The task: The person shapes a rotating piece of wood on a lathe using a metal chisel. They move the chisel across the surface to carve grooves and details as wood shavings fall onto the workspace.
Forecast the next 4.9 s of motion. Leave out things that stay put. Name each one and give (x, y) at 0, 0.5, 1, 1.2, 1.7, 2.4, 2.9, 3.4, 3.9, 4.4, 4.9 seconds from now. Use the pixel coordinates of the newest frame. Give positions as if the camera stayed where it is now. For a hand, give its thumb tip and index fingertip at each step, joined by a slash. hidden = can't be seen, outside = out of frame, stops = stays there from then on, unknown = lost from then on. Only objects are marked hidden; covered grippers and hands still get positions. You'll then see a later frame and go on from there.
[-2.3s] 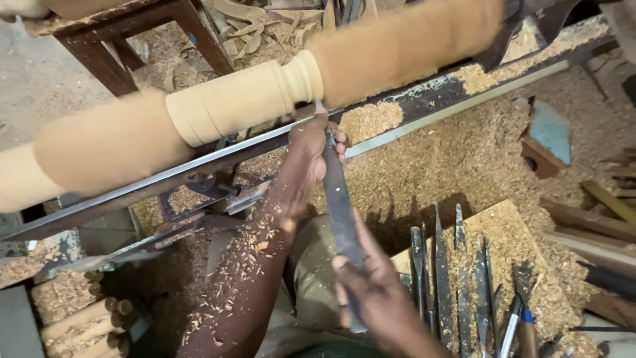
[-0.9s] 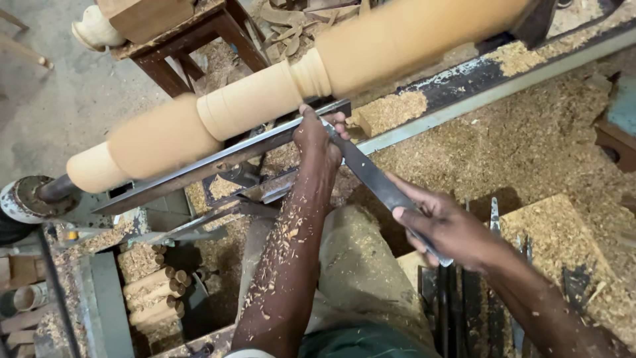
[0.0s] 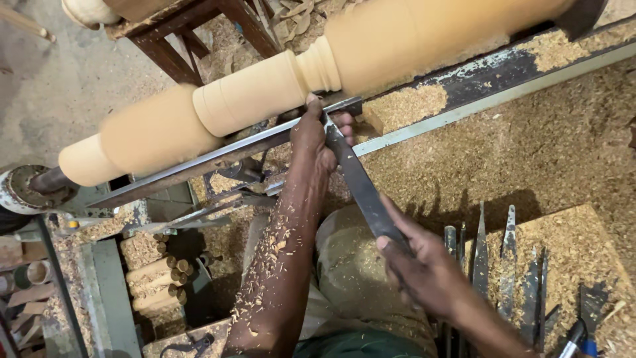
long dark flat metal chisel: (369, 201) (414, 172) (397, 182) (393, 183) (403, 168) (403, 162) (399, 162) (405, 155) (426, 148) (383, 195) (393, 188)
left hand: (310, 94)/(329, 100) (306, 101)/(332, 101) (308, 95)/(330, 102) (309, 93)/(330, 101) (309, 91)/(328, 101) (307, 92)/(327, 101) (307, 88)/(325, 99) (308, 89)/(323, 99) (307, 95)/(330, 101) (307, 97)/(329, 106) (307, 105)/(342, 115)
right hand: (376, 241)/(384, 192) (441, 195)/(418, 155) (423, 213)/(413, 173) (418, 216)/(412, 177) (433, 207)/(427, 169) (441, 198)/(435, 162) (431, 201)/(427, 165) (443, 190)/(434, 158) (451, 166)/(438, 133) (401, 234)/(405, 192) (424, 228)/(423, 186)

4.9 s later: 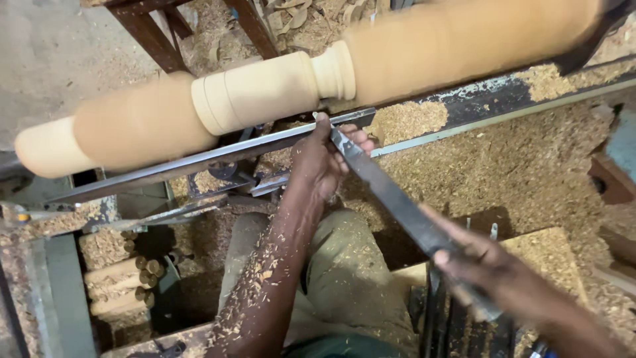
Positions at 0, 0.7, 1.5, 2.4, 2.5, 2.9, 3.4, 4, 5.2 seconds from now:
long dark flat metal chisel: (403, 211) (335, 244) (373, 227) (490, 356) (487, 357) (459, 338) (461, 331) (477, 308) (284, 254)
left hand: (318, 115)/(353, 129) (313, 119)/(334, 135) (311, 111)/(332, 120) (251, 299)/(259, 290) (241, 293)/(243, 297) (213, 300)/(215, 305) (229, 287)/(232, 294) (327, 265)/(328, 265) (246, 132)/(273, 151)
right hand: (437, 256)/(432, 211) (326, 300)/(350, 245) (376, 276)/(382, 221) outside outside outside outside (469, 324)/(474, 317) (269, 313)/(281, 261)

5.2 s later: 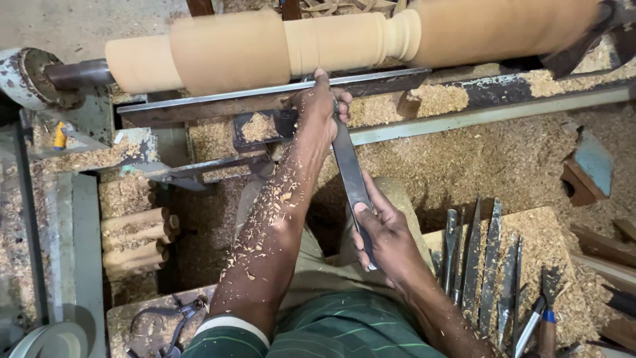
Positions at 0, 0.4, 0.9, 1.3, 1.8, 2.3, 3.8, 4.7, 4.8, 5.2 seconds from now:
long dark flat metal chisel: (351, 177) (347, 177) (356, 171) (366, 167) (361, 167) (356, 165) (376, 158) (367, 162) (359, 163) (324, 172)
left hand: (319, 70)/(340, 91) (321, 68)/(343, 94) (321, 67)/(340, 85) (318, 66)/(335, 80) (315, 65)/(340, 86) (317, 66)/(327, 73) (316, 68)/(338, 83) (321, 62)/(343, 82) (324, 66)/(338, 83) (332, 69)/(336, 79)
right hand: (356, 209)/(363, 169) (350, 214)/(362, 175) (362, 206)/(369, 167) (379, 200)/(381, 161) (374, 202)/(376, 164) (366, 201)/(370, 164) (396, 191)/(390, 154) (381, 195)/(384, 158) (372, 203)/(378, 165) (312, 216)/(342, 171)

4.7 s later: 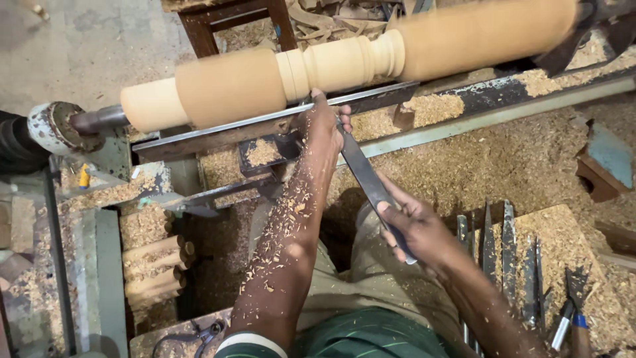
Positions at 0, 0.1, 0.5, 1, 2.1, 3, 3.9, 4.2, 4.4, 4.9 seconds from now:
long dark flat metal chisel: (366, 177) (358, 179) (326, 191) (364, 181) (365, 176) (343, 189) (369, 184) (393, 174) (388, 172) (354, 194)
left hand: (314, 87)/(338, 103) (318, 90)/(333, 105) (325, 92)/(330, 101) (321, 92)/(335, 100) (315, 90)/(331, 98) (331, 94)/(336, 99) (334, 91)/(356, 108) (325, 89)/(343, 98) (320, 90)/(343, 101) (335, 91)/(352, 107)
right hand: (378, 208)/(380, 172) (371, 217)/(375, 179) (313, 234)/(340, 188) (368, 213)/(373, 171) (376, 203)/(376, 162) (334, 226)/(355, 177) (360, 217)/(374, 172) (397, 197)/(392, 157) (398, 199)/(392, 159) (361, 227)/(376, 184)

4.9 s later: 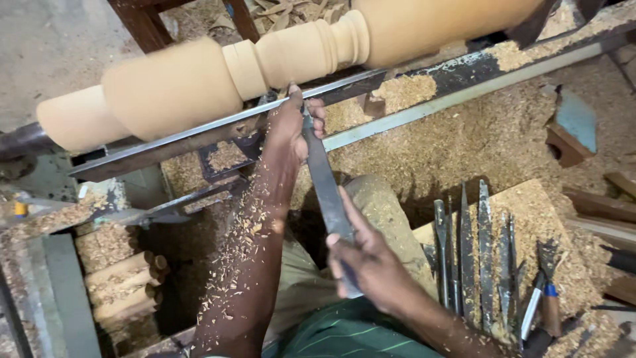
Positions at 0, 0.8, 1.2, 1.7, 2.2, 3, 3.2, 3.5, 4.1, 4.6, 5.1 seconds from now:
long dark flat metal chisel: (326, 194) (498, 230) (516, 265) (501, 257) stops
shorter brownish flat metal chisel: (505, 273) (505, 273) (505, 273) (505, 273) (505, 273) (505, 273) (623, 315) outside (487, 255) (465, 267) (453, 262)
right hand: (330, 244)/(345, 190) (508, 264)/(504, 282) (521, 297)/(514, 306) (498, 290)/(500, 301) (487, 237)/(496, 233) (506, 265)/(509, 266) (506, 269)/(510, 270) (526, 270)/(530, 264) (474, 250)/(468, 248) (427, 273)/(442, 231) (437, 283)/(418, 239)

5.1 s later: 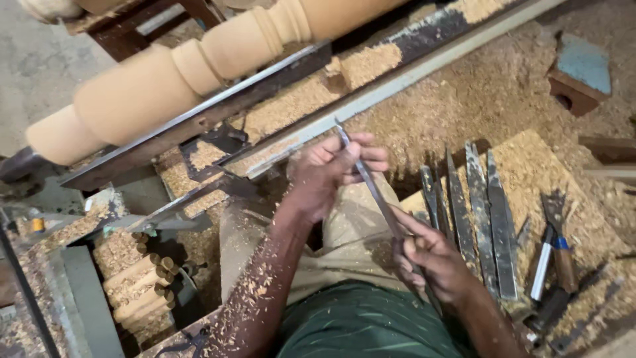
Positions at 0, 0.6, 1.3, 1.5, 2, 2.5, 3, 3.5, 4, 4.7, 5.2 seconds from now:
shorter brownish flat metal chisel: (388, 214) (332, 136) (318, 136) (306, 143) (341, 126) (313, 139) (307, 144) (304, 144) (307, 142) (337, 125) (346, 116)
left hand: (355, 143)/(370, 138) (283, 61)/(307, 66) (274, 51)/(306, 68) (277, 47)/(304, 72) (274, 53)/(307, 63) (278, 51)/(304, 69) (283, 51)/(307, 72) (284, 50)/(307, 72) (283, 49)/(309, 70) (280, 50)/(306, 62) (279, 49)/(301, 62)
right hand: (403, 246)/(387, 207) (342, 158)/(341, 123) (321, 159)/(325, 120) (304, 164)/(316, 123) (340, 135)/(335, 100) (311, 159)/(321, 117) (297, 161)/(313, 125) (296, 164)/(312, 126) (297, 158)/(312, 122) (336, 137)/(336, 102) (345, 126)/(340, 92)

